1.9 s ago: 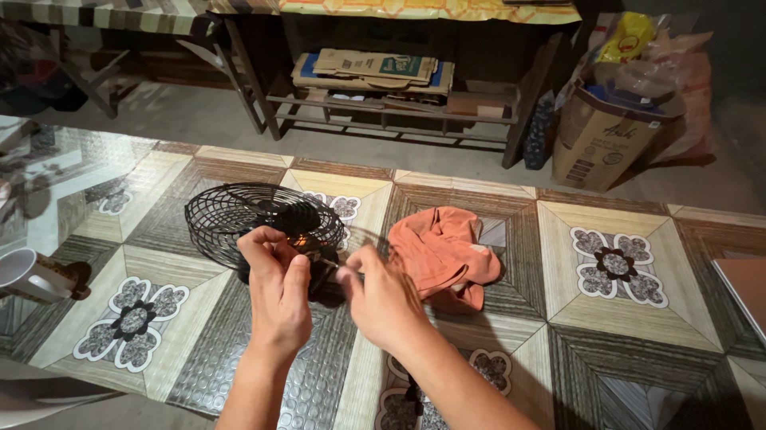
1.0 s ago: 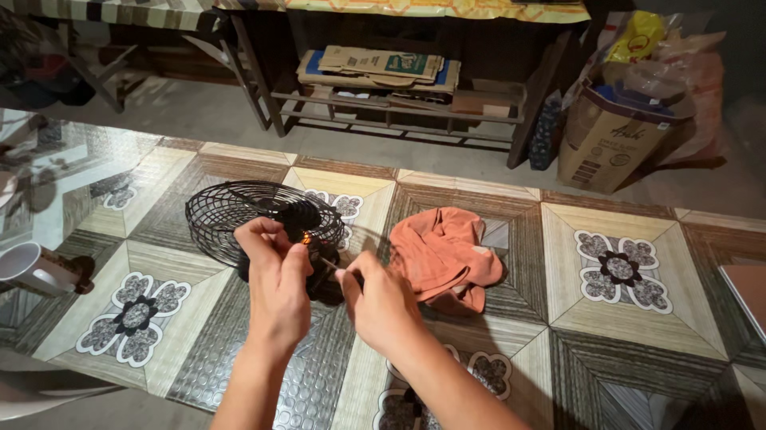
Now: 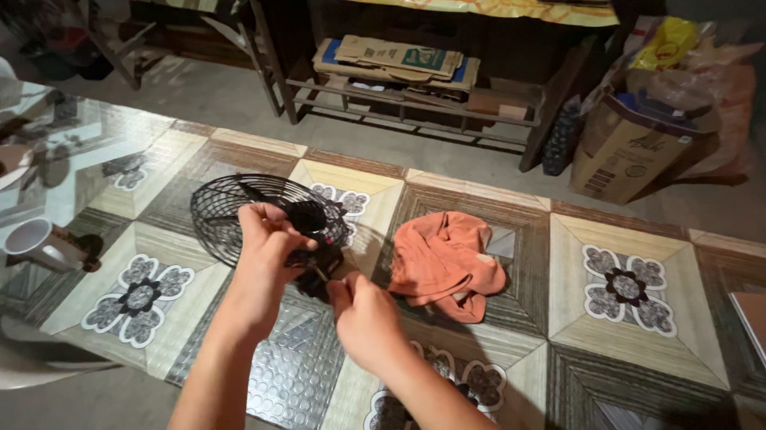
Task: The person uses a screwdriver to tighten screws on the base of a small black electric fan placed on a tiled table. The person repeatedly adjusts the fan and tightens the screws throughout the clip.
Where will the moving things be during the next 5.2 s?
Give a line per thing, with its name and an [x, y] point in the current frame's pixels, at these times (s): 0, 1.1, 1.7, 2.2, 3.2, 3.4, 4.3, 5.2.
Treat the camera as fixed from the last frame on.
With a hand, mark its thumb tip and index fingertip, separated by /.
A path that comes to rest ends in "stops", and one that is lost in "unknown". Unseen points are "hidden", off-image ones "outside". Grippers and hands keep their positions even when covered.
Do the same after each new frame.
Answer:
small black electric fan: [280, 225] [275, 232] [257, 235] [246, 243] [230, 251] [227, 253] [224, 254] [216, 263]
black-handled screwdriver: [328, 282] [329, 300] [332, 274] [331, 271] [339, 251] [314, 260] [304, 258] [295, 261]
left hand: [299, 238]/[281, 218] [293, 278]/[307, 283] [294, 296]/[292, 284] [287, 285]/[290, 281] [290, 291]/[275, 288] [285, 287]/[272, 287] [283, 285]/[273, 285] [292, 278]/[289, 289]
right hand: [332, 283]/[344, 294] [324, 301]/[333, 304] [308, 284]/[311, 263] [307, 279]/[307, 268] [329, 262]/[328, 251] [315, 272]/[314, 254] [317, 262]/[299, 253] [299, 268]/[295, 259]

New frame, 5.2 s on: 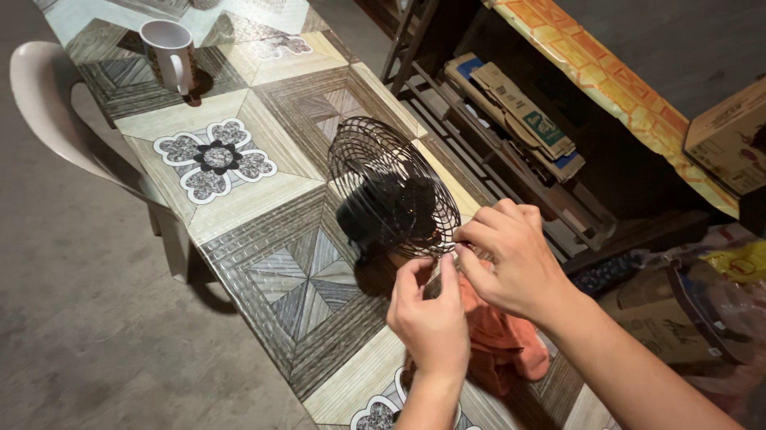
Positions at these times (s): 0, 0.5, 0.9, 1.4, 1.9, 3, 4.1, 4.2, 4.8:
small black electric fan: [391, 193] [403, 192] [405, 193] [408, 195] [412, 198] [424, 201] [446, 206] stops
black-handled screwdriver: [462, 244] [464, 244] [463, 244] [480, 253] hidden [459, 253] [463, 311] stops
left hand: [447, 256]/[432, 261] [447, 253]/[434, 255] [448, 254]/[434, 257] [450, 252]/[433, 255] [439, 256]/[434, 257] [440, 249]/[439, 261] [451, 252]/[448, 266] stops
right hand: [461, 253]/[462, 242] [464, 252]/[463, 243] [465, 252]/[463, 244] [479, 258]/[482, 248] [457, 268]/[445, 251] [456, 262]/[450, 254] [461, 306]/[466, 310] stops

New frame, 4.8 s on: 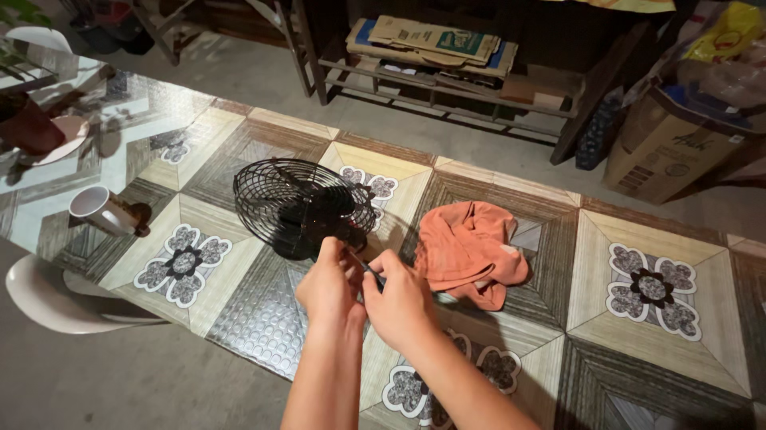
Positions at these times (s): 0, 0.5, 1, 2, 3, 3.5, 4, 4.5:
small black electric fan: [305, 210] [305, 211] [305, 210] [302, 209] [300, 207] [283, 214] [274, 214] [271, 198]
black-handled screwdriver: [373, 275] [367, 262] [362, 252] [371, 254] [367, 247] [372, 228] [363, 231] [393, 249]
left hand: [335, 239]/[343, 250] [336, 235]/[343, 248] [334, 229]/[346, 245] [335, 229]/[347, 241] [333, 238]/[345, 243] [337, 257]/[338, 242] [335, 258]/[337, 245] [308, 248]/[312, 219]
right hand: [366, 272]/[376, 273] [365, 266]/[378, 259] [367, 254]/[382, 254] [363, 252]/[379, 245] [372, 249]/[379, 256] [359, 238]/[353, 229] [353, 241]/[347, 231] [378, 251]/[381, 247]

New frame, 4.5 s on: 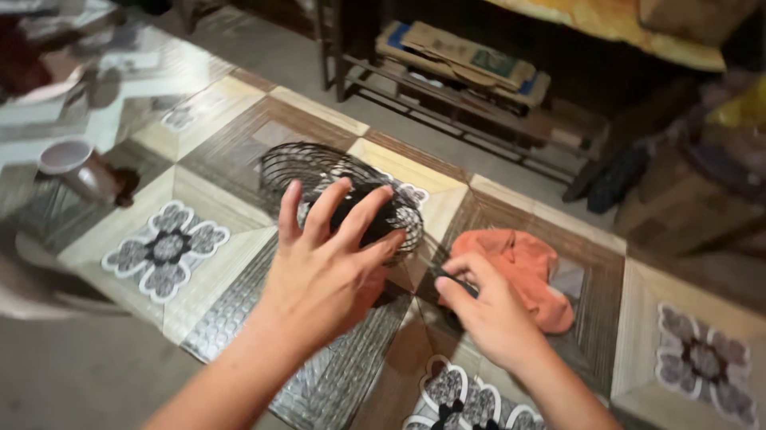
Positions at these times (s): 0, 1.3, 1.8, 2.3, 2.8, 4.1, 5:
small black electric fan: [341, 201] [369, 215] [358, 212] [358, 213] [357, 212] [324, 204] [314, 210]
black-handled screwdriver: [460, 283] [429, 275] [413, 272] [424, 264] [416, 260] [407, 212] [400, 219]
left hand: [374, 271]/[390, 236] [373, 277]/[357, 221] [363, 278]/[343, 226] [363, 278]/[339, 233] [366, 279]/[341, 237] [357, 266]/[343, 277] [325, 276]/[325, 283]
right hand: [441, 283]/[443, 278] [397, 268]/[422, 251] [394, 270]/[417, 257] [396, 273]/[430, 244] [401, 273]/[431, 231] [380, 211]/[395, 199] [374, 220]/[390, 213]

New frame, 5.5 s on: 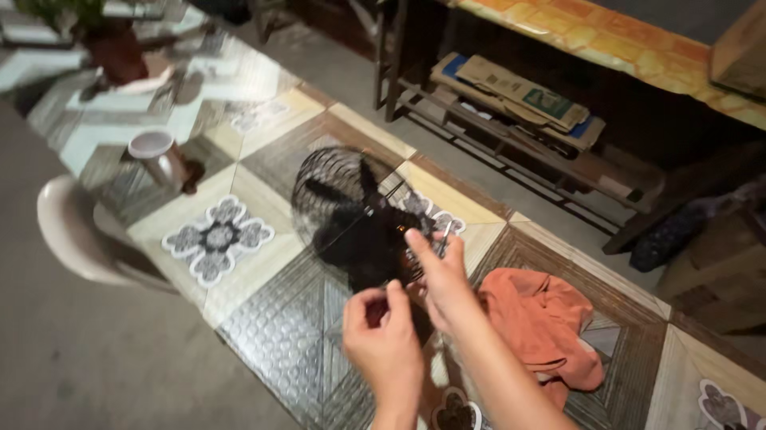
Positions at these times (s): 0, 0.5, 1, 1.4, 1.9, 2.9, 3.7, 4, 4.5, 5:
small black electric fan: [361, 223] [372, 219] [379, 227] [381, 231] [383, 232] [381, 232] stops
black-handled screwdriver: [444, 244] [450, 243] [417, 329] [411, 339] [407, 322] stops
left hand: [392, 283]/[389, 297] [400, 284]/[394, 304] [394, 285]/[392, 301] [392, 289]/[392, 299] [401, 291]/[401, 307] [380, 282]/[392, 301] [389, 248]/[336, 225] [388, 247]/[336, 227] stops
right hand: [415, 235]/[432, 236] [419, 236]/[437, 238] [409, 330]/[408, 332] [405, 340]/[408, 340] [411, 332]/[401, 338] [404, 329]/[396, 339] [405, 327]/[404, 338] [413, 326]/[400, 338] [414, 318]/[400, 335] [413, 325]/[397, 337]

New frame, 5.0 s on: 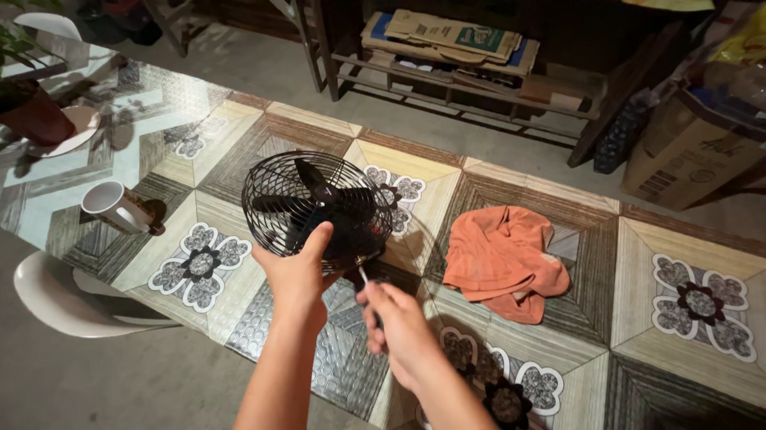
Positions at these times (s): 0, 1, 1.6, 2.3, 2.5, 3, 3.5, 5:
small black electric fan: [316, 211] [298, 210] [297, 212] [296, 210] [296, 210] [296, 210] [293, 212] [328, 219]
black-handled screwdriver: [367, 284] [366, 248] [355, 245] [349, 244] [348, 240] [352, 241] [334, 254] [417, 225]
left hand: [328, 227]/[274, 225] [314, 276]/[310, 271] [315, 273]/[307, 270] [312, 272]/[306, 270] [310, 272]/[305, 270] [309, 271]/[305, 269] [304, 280]/[290, 279] [302, 275]/[272, 231]
right hand: [374, 287]/[364, 302] [338, 263]/[345, 250] [339, 257]/[343, 244] [336, 258]/[341, 245] [334, 259]/[341, 246] [336, 259]/[344, 248] [315, 269]/[325, 262] [385, 243]/[386, 227]

